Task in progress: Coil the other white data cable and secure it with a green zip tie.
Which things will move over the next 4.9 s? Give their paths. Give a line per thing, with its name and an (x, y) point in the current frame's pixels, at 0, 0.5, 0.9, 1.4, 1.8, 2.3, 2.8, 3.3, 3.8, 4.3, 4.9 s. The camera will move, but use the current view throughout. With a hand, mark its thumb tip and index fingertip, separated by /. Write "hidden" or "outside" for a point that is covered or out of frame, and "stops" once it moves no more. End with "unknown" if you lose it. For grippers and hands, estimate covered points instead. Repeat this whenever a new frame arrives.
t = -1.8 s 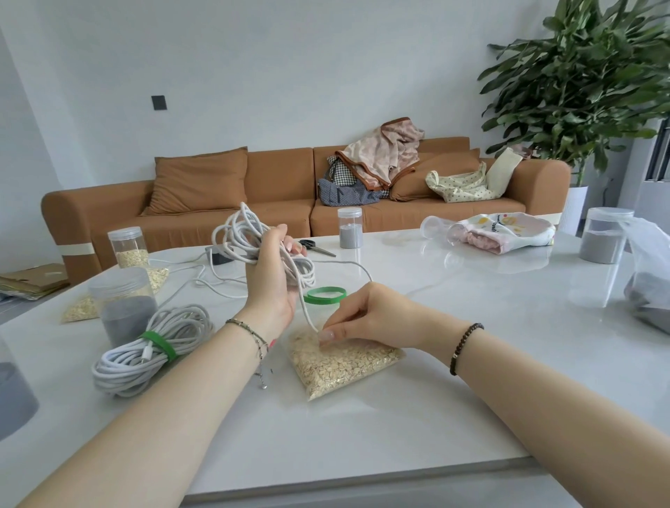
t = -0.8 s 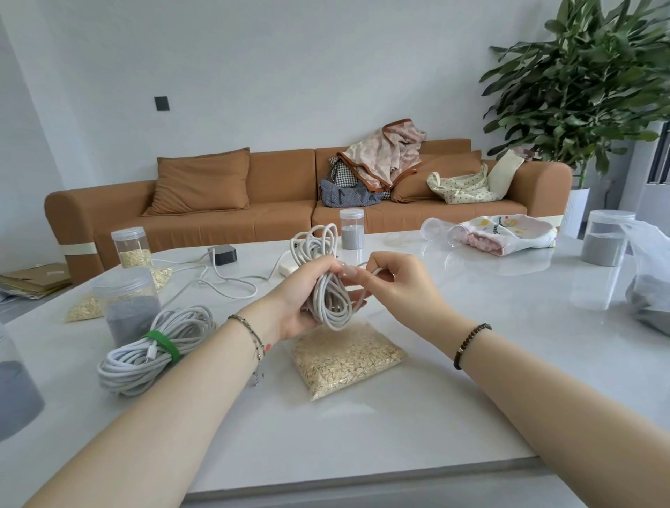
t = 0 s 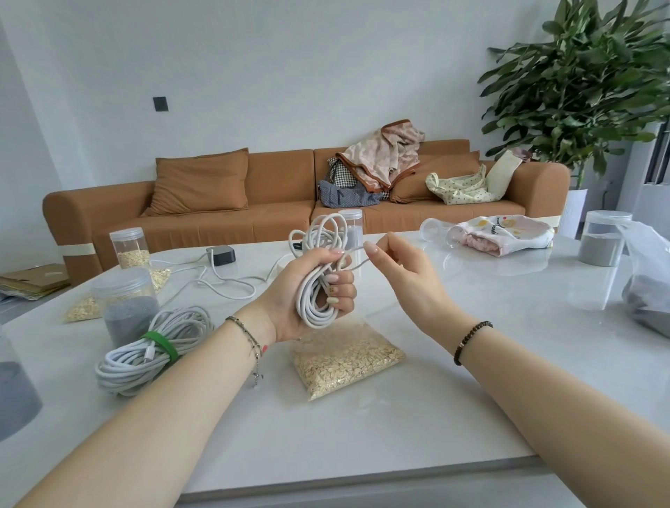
white data cable: (319, 272) (330, 293) (339, 306) (307, 258) (301, 250) (307, 250) (295, 243) (252, 240) (288, 252) (311, 271) (319, 282)
left hand: (348, 259)/(342, 267) (371, 298)/(352, 294) (359, 329)/(346, 322) (326, 251)/(324, 247) (316, 240)/(328, 230) (338, 239)/(334, 240) (337, 237)/(328, 240) (281, 213)/(277, 218) (308, 229)/(302, 239) (334, 268)/(332, 268) (346, 273)/(349, 281)
right hand: (366, 245)/(390, 270) (365, 249)/(376, 257) (365, 240)/(398, 266) (380, 236)/(383, 262) (370, 251)/(364, 261) (353, 277)/(353, 288) (349, 273)/(351, 287) (325, 309)/(319, 329) (326, 301)/(383, 304) (351, 277)/(365, 284) (355, 267)/(369, 273)

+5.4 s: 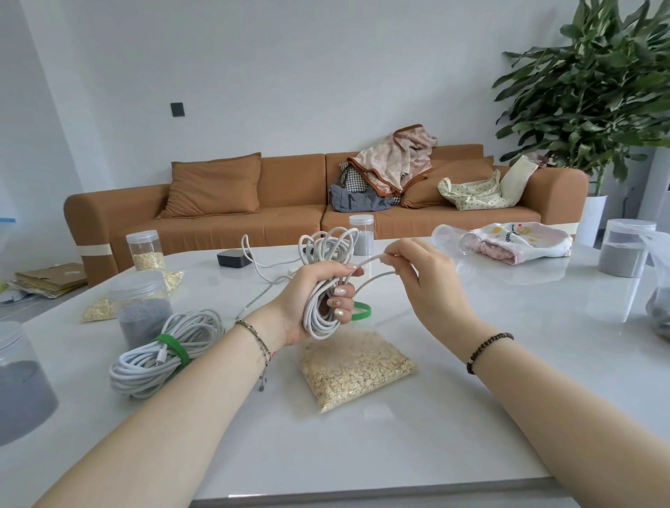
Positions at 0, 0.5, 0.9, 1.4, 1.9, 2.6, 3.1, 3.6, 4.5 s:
white data cable: (326, 285) (309, 265) (349, 323) (339, 301) (322, 261) (333, 265) (306, 255) (264, 246) (315, 260)
left hand: (356, 272)/(357, 277) (332, 235)/(330, 255) (400, 336)/(376, 336) (366, 305)/(363, 301) (346, 264)/(356, 243) (359, 268)/(364, 264) (332, 249)/(331, 254) (296, 235)/(290, 245) (333, 235)/(333, 248)
right hand: (387, 256)/(390, 266) (408, 237)/(395, 236) (403, 233)/(396, 232) (390, 240)/(397, 258) (377, 261)/(378, 284) (362, 278)/(369, 298) (356, 286)/(364, 310) (350, 294)/(361, 323) (353, 299)/(354, 316)

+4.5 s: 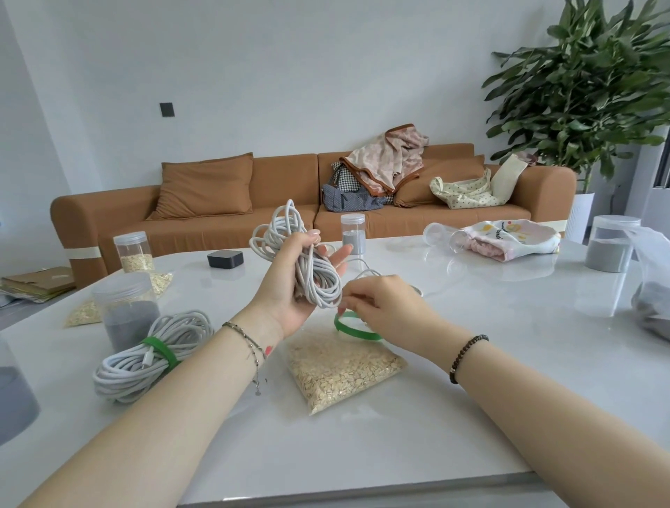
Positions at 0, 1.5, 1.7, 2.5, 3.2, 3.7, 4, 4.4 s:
white data cable: (304, 260) (316, 292) (322, 299) (323, 307) (305, 269) (330, 280) (341, 280) (330, 268)
left hand: (321, 234)/(321, 248) (351, 275)/(347, 283) (359, 277)/(357, 300) (354, 305)/(365, 330) (324, 257)/(323, 267) (355, 292)/(361, 290) (371, 301)/(363, 295) (354, 275)/(362, 272)
right hand: (343, 299)/(344, 316) (371, 249)/(400, 260) (374, 247)/(391, 257) (356, 253)/(379, 281) (371, 247)/(375, 265) (403, 219)/(409, 253) (373, 245)/(386, 278) (357, 267)/(377, 297)

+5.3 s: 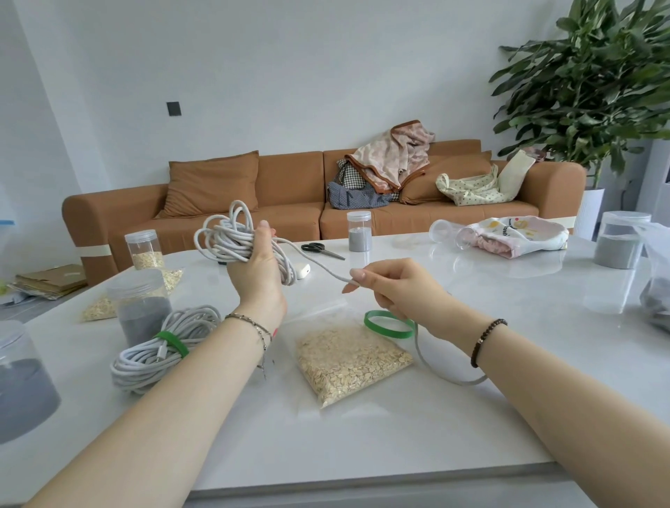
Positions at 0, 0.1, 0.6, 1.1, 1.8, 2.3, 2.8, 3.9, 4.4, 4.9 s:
white data cable: (246, 243) (244, 242) (294, 237) (297, 243) (309, 240) (316, 259) (319, 268) (312, 264) (335, 285) (317, 272)
left hand: (265, 222)/(272, 231) (263, 220)/(271, 230) (317, 223)/(324, 228) (327, 235)/(324, 236) (328, 209)/(331, 221) (332, 229)/(333, 245) (339, 251)/(345, 256) (329, 241)/(323, 249) (362, 249)/(377, 273) (327, 226)/(341, 257)
right hand: (354, 267)/(348, 288) (346, 278)/(337, 292) (339, 305)/(338, 304) (338, 284)/(332, 304) (332, 296)/(342, 325) (350, 297)/(368, 310) (363, 270)/(380, 278) (376, 251)/(384, 270) (360, 265)/(404, 266) (370, 251)/(382, 273)

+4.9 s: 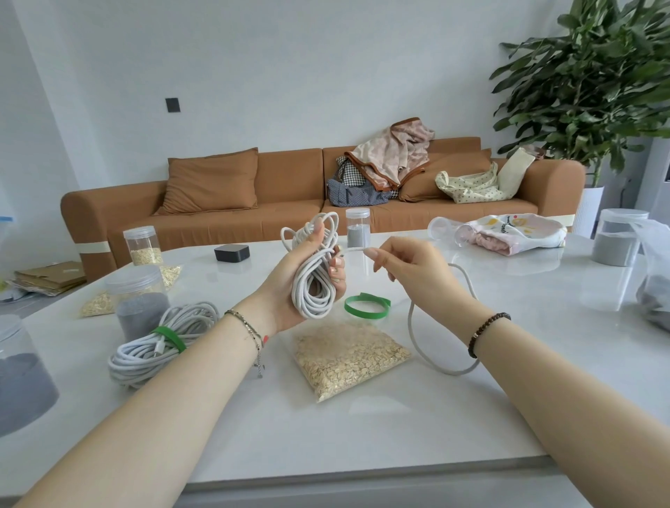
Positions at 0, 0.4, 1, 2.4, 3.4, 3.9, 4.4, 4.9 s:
white data cable: (314, 268) (315, 274) (332, 312) (313, 264) (319, 264) (310, 259) (268, 235) (290, 240)
left hand: (324, 222)/(338, 253) (324, 224)/(345, 264) (371, 285)/(372, 334) (325, 239)/(332, 261) (330, 245)/(344, 253) (326, 240)/(334, 251) (292, 226)/(290, 230) (296, 212)/(312, 228)
right hand: (367, 247)/(379, 270) (384, 233)/(378, 240) (357, 264)/(369, 267) (380, 246)/(387, 265) (354, 272)/(360, 293) (356, 281)/(360, 294) (340, 287)/(330, 301) (325, 307)/(314, 316)

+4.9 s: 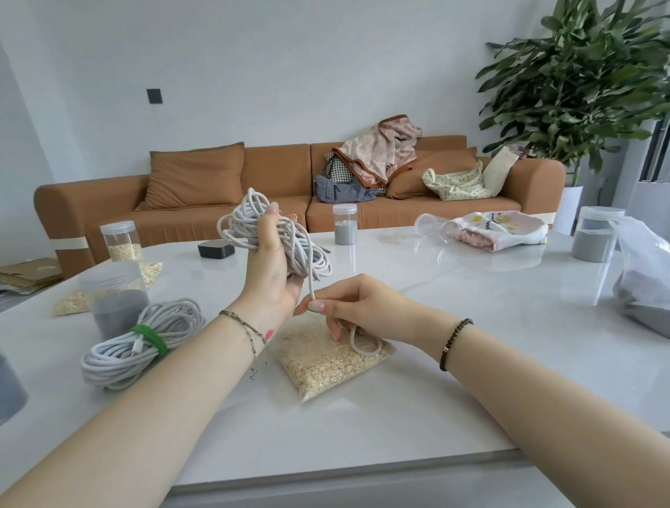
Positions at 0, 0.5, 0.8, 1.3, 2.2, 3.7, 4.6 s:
white data cable: (274, 235) (249, 224) (256, 231) (298, 248) (314, 285) (309, 277) (310, 312)
left hand: (280, 207)/(297, 223) (274, 217)/(274, 213) (276, 214)/(276, 216) (305, 219)/(311, 229) (331, 262)/(335, 273) (337, 242)/(338, 267) (349, 307)/(354, 328)
right hand: (310, 303)/(299, 312) (309, 308)/(299, 318) (309, 312)/(304, 323) (331, 294)/(334, 312) (359, 267)/(356, 268) (348, 250)/(352, 271) (344, 243)/(357, 268)

